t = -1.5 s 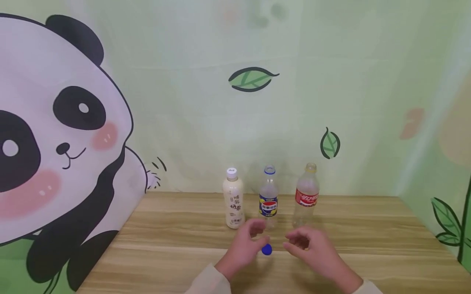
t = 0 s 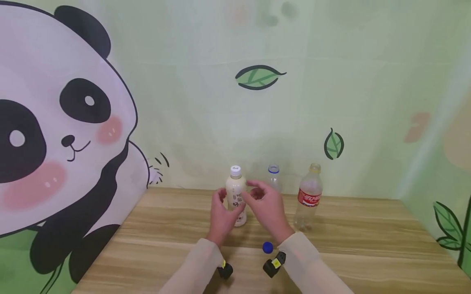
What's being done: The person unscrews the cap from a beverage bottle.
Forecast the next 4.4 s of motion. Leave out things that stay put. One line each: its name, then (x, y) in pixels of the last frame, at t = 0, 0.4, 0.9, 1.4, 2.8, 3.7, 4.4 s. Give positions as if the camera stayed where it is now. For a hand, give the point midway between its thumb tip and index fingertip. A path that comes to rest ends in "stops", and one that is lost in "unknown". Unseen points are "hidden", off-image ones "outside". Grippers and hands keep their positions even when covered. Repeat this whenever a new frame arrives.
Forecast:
cream-colored milk tea bottle: (236, 198) (236, 198) (235, 198) (235, 198) (244, 210) (265, 228) (271, 230)
white bottle cap: (235, 170) (235, 170) (235, 169) (234, 169) (244, 176) (267, 192) (275, 194)
left hand: (233, 191) (237, 188) (238, 188) (240, 189) (250, 201) (272, 220) (277, 223)
right hand: (240, 184) (235, 171) (232, 167) (230, 167) (236, 175) (255, 191) (263, 192)

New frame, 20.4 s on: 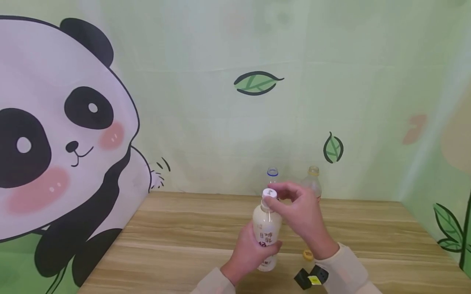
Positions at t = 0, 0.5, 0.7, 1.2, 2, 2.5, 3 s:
cream-colored milk tea bottle: (267, 232) (250, 219) (244, 215) (232, 201) stops
white bottle cap: (269, 194) (269, 200) (261, 211) (243, 233) (225, 244) stops
left hand: (272, 227) (257, 212) (251, 208) (237, 197) stops
right hand: (261, 189) (260, 196) (253, 207) (237, 228) (224, 239) stops

